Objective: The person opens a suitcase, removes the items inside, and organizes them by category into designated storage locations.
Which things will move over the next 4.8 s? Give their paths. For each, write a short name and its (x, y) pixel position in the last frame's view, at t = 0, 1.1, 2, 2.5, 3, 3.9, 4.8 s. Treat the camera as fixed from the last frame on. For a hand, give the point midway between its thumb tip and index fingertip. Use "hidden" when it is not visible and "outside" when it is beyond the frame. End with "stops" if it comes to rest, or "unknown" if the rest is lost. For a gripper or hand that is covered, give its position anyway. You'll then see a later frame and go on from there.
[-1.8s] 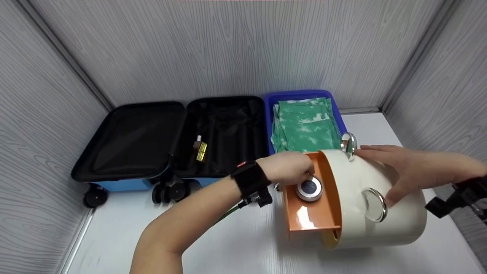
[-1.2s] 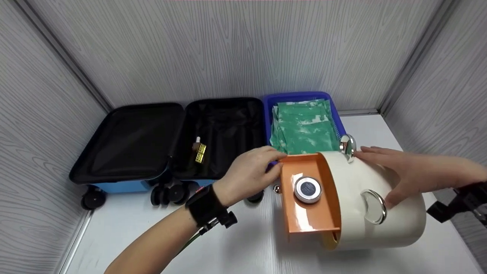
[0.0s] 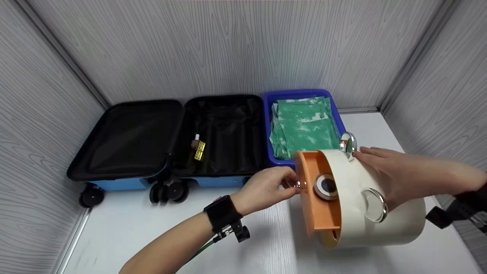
orange drawer: (318, 192) (329, 189) stops
yellow drawer: (330, 238) (330, 238) (313, 201) (301, 201) stops
left hand: (295, 184) (315, 189) (296, 196) (270, 199) (265, 197) (210, 119) (195, 144)

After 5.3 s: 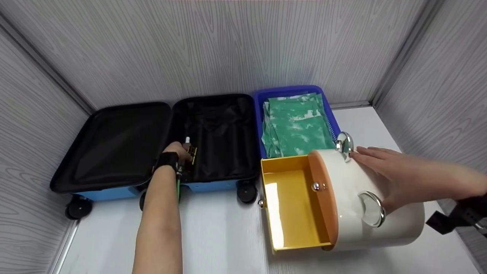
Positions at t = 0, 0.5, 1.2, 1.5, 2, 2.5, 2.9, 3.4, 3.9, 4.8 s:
yellow drawer: (293, 204) (293, 204) (293, 204) (293, 204) (293, 204) (293, 204) (293, 204) (293, 204) (294, 204) (309, 204)
gold lipstick case: (193, 155) (211, 137) (285, 178) (296, 200) (296, 206) (296, 205) (291, 205) (291, 205) (291, 205) hidden
left hand: (187, 153) (204, 136) (272, 177) (279, 197) (281, 199) (282, 196) (257, 175) (260, 203) (261, 204) (295, 201)

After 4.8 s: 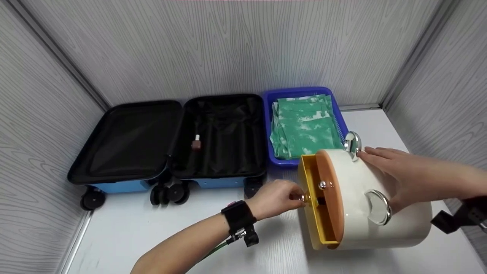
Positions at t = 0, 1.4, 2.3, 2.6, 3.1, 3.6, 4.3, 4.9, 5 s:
gray-green drawer: hidden (315, 214) (314, 210) (307, 208) (297, 208) stops
left hand: (302, 199) (307, 203) (303, 205) (288, 205) (270, 205) (264, 201) (219, 141) (198, 135) (199, 133)

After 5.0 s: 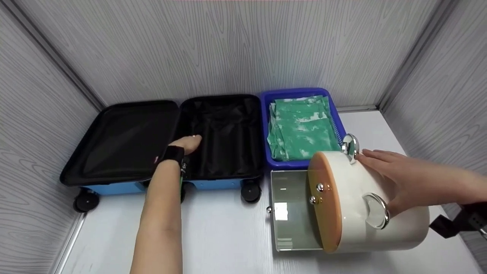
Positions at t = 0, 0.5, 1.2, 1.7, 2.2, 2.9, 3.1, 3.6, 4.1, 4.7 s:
nail polish bottle with white cap: (193, 143) (193, 143) hidden hidden hidden (198, 154) (209, 145) (276, 171) (295, 207) (296, 210)
left hand: (195, 134) (203, 135) (203, 149) (196, 158) (191, 164) (191, 157) (206, 148) (268, 171) (282, 204) (286, 206)

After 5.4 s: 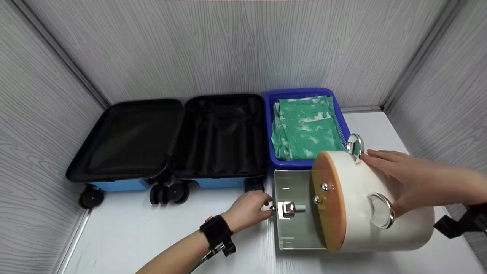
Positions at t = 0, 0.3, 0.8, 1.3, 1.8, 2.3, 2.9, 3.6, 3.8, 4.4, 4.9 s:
cream three-drawer cosmetic organizer: (373, 202) (373, 202) (373, 202) (373, 202) (373, 202) (373, 202) (373, 202) (372, 201) (378, 201) (402, 201) (408, 183)
orange drawer: (332, 192) (332, 192) (332, 192) (332, 192) (332, 192) (332, 192) (332, 192) (332, 191) (338, 191) (380, 194) (413, 181)
yellow drawer: (324, 209) (324, 209) (324, 209) (324, 209) (324, 209) (324, 209) (324, 209) (324, 206) (329, 206) (364, 207) (398, 197)
gray-green drawer: (298, 211) (298, 211) (307, 211) (317, 212) (316, 214) (317, 215) (317, 215) (318, 214) (322, 214) (354, 218) (382, 208)
left hand: (269, 203) (270, 208) (289, 207) (306, 208) (308, 207) (293, 179) (228, 141) (205, 166) stops
right hand: (370, 181) (372, 181) (372, 180) (370, 181) (370, 181) (372, 181) (360, 142) (345, 145) (352, 145) (380, 141) (402, 130)

